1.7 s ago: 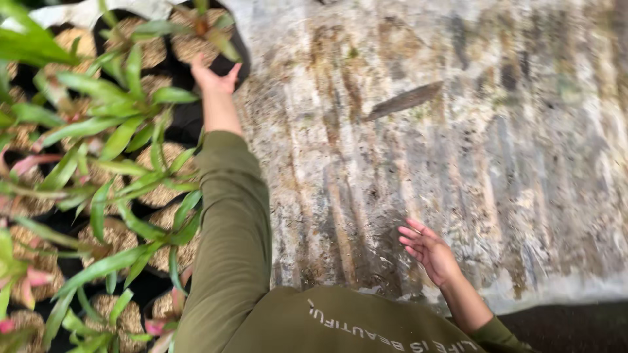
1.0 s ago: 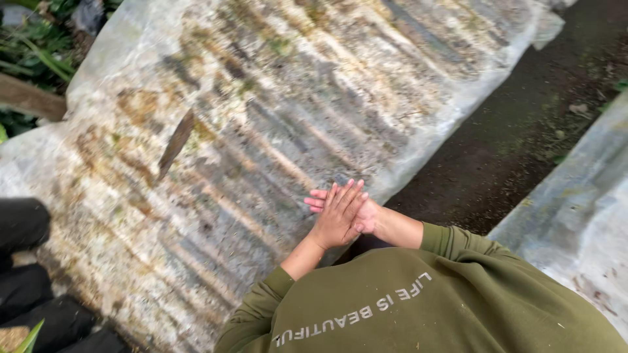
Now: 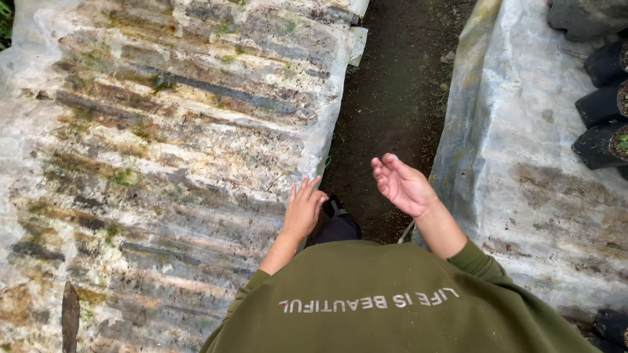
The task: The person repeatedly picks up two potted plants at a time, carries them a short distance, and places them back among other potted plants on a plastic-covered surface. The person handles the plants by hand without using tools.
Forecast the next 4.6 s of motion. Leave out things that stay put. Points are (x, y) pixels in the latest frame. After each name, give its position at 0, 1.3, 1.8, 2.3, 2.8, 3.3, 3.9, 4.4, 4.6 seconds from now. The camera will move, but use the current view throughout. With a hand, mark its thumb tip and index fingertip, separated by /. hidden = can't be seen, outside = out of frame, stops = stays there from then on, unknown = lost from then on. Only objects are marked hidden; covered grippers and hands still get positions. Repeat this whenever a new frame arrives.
potted bromeliad with pink-tipped bronze leaves: hidden hidden hidden outside (235, 19) (266, 55) (266, 38) (275, 175) (295, 253)
left hand: (322, 199)/(324, 197) (273, 136)/(248, 135) (312, 141)/(291, 148) (313, 145)/(293, 149) (260, 62)/(236, 69) (270, 62)/(273, 70) (274, 59)/(267, 60) (304, 189)/(291, 189) (330, 258)/(317, 274)
right hand: (397, 152)/(390, 159) (226, 15)/(221, 27) outside outside (264, 4)/(254, 11) (313, 5)/(305, 18) outside outside (289, 9)/(277, 25)

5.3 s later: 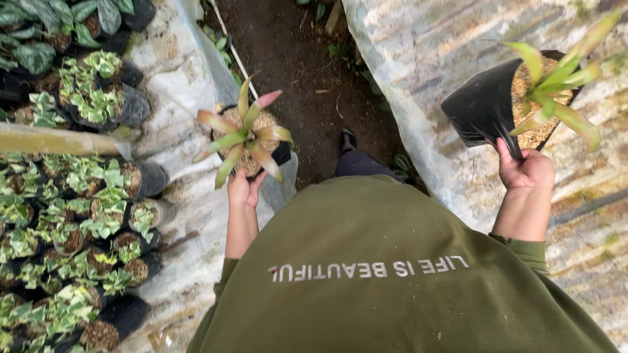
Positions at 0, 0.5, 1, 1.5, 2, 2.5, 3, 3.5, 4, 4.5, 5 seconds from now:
potted bromeliad with pink-tipped bronze leaves: (249, 140) (243, 69) outside outside outside outside outside outside hidden hidden hidden
potted bromeliad with yellow-green leaves: (522, 103) outside outside outside outside outside outside outside hidden hidden hidden
left hand: (247, 170)/(238, 157) (240, 97)/(230, 89) (255, 18)/(251, 8) outside outside outside outside outside (433, 52)/(432, 50) (403, 181)/(433, 197) (410, 234)/(427, 251)
right hand: (525, 148)/(511, 136) (492, 49)/(486, 37) (479, 35)/(475, 24) outside outside outside (454, 12)/(463, 8) (408, 74)/(420, 70) (374, 184)/(376, 181) (336, 221)/(344, 230) (346, 272)/(347, 280)

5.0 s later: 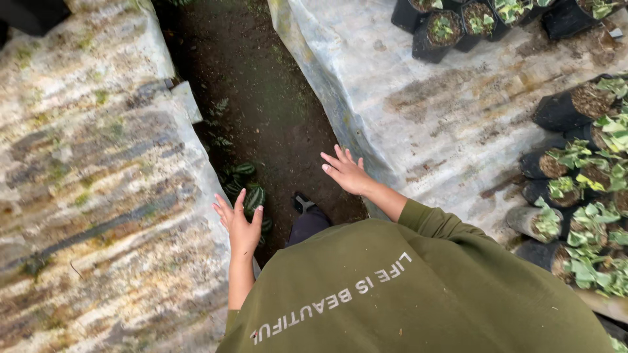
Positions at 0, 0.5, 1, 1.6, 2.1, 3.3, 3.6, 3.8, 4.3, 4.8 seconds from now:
potted bromeliad with red center and four leaves: hidden outside outside outside outside (70, 36) (63, 30) (62, 32) (85, 50) (161, 181)
potted bromeliad with long upright lime leaves: hidden hidden hidden outside outside outside outside outside outside (75, 18)
left hand: (261, 211)/(244, 193) (227, 158)/(214, 143) (211, 157)/(195, 148) (170, 99)/(154, 98) (170, 104)/(153, 108) (82, 50)/(99, 80) (79, 45)/(91, 56) (83, 46)/(93, 54) (116, 74)/(109, 89) (205, 182)/(205, 186)
right hand: (326, 170)/(323, 157) (288, 120)/(286, 103) (240, 88)/(232, 81) (72, 21)/(74, 15) (28, 1)/outside outside outside outside outside (99, 13)/(102, 29)

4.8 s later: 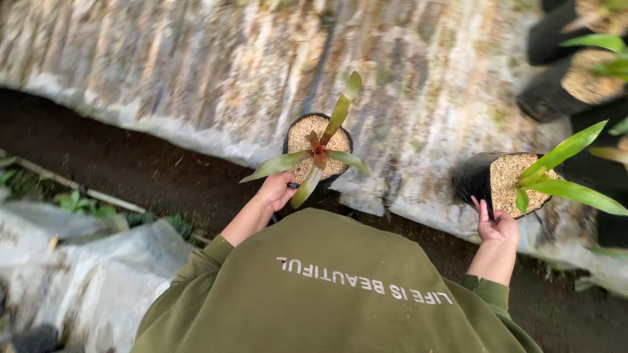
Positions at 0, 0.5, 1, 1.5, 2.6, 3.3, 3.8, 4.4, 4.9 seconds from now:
potted bromeliad with red center and four leaves: (318, 148) (202, 188) (147, 234) (93, 206) (26, 180) (8, 110) outside outside outside
potted bromeliad with long upright lime leaves: (510, 183) (325, 102) (234, 92) (170, 65) (56, 32) outside stops
left hand: (296, 176)/(295, 172) (190, 223)/(185, 212) (152, 262)/(141, 257) (97, 228)/(85, 228) (25, 205)/(21, 202) (8, 135)/(7, 130) outside outside/(12, 58) (79, 96)/(91, 96)
right hand: (495, 206)/(489, 195) (340, 133)/(331, 128) (260, 108)/(259, 109) (193, 74)/(187, 70) (78, 48)/(81, 46) outside/(21, 6) (70, 37)/(84, 45) (162, 139)/(168, 134) (189, 173)/(198, 165)

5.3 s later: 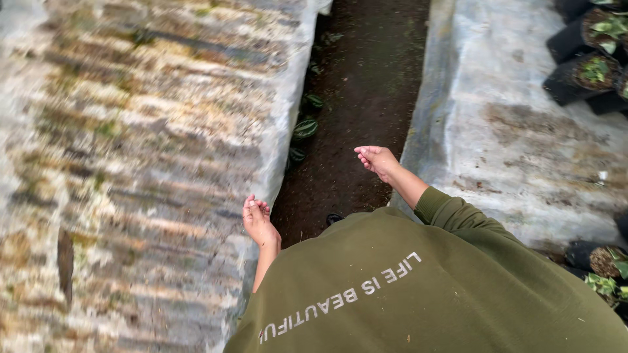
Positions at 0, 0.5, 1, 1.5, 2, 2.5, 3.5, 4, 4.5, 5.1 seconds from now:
potted bromeliad with glossy green leaves: hidden hidden outside outside outside outside outside (270, 65) (345, 183) (380, 259)
potted bromeliad with orange and green leaves: hidden hidden outside outside outside outside outside outside (205, 68) (190, 171)
left hand: (252, 202)/(252, 195) (337, 140)/(332, 120) (358, 34)/(359, 46) (331, 12)/outside outside outside outside (300, 75)/(278, 85) (377, 172)/(364, 197) (399, 237)/(389, 253)
right hand: (359, 148)/(353, 148) (406, 139)/(400, 140) (427, 66)/(418, 71) (392, 19)/(387, 14) outside outside outside outside (228, 42)/(224, 54) (200, 144)/(200, 156)

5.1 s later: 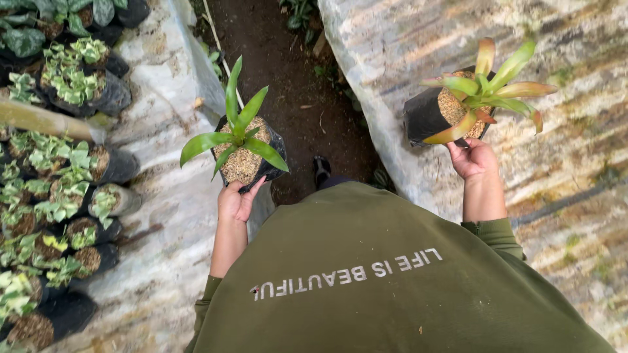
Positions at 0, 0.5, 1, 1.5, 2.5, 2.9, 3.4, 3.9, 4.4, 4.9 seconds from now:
potted bromeliad with glossy green leaves: (246, 154) (247, 82) (275, 17) outside outside outside outside outside outside hidden
potted bromeliad with orange and green leaves: (453, 112) (436, 41) (423, 44) (445, 1) outside outside outside outside hidden hidden
left hand: (243, 184)/(243, 166) (239, 105)/(241, 92) (251, 29)/(258, 14) outside outside outside outside (381, 2)/outside (382, 105)/(372, 107) (357, 226)/(375, 246)
right hand: (464, 139)/(456, 129) (442, 68)/(435, 63) (419, 67)/(413, 61) (440, 21)/(432, 17) outside outside (409, 83)/(412, 83) (338, 150)/(345, 150) (294, 254)/(298, 248) (267, 303)/(278, 295)

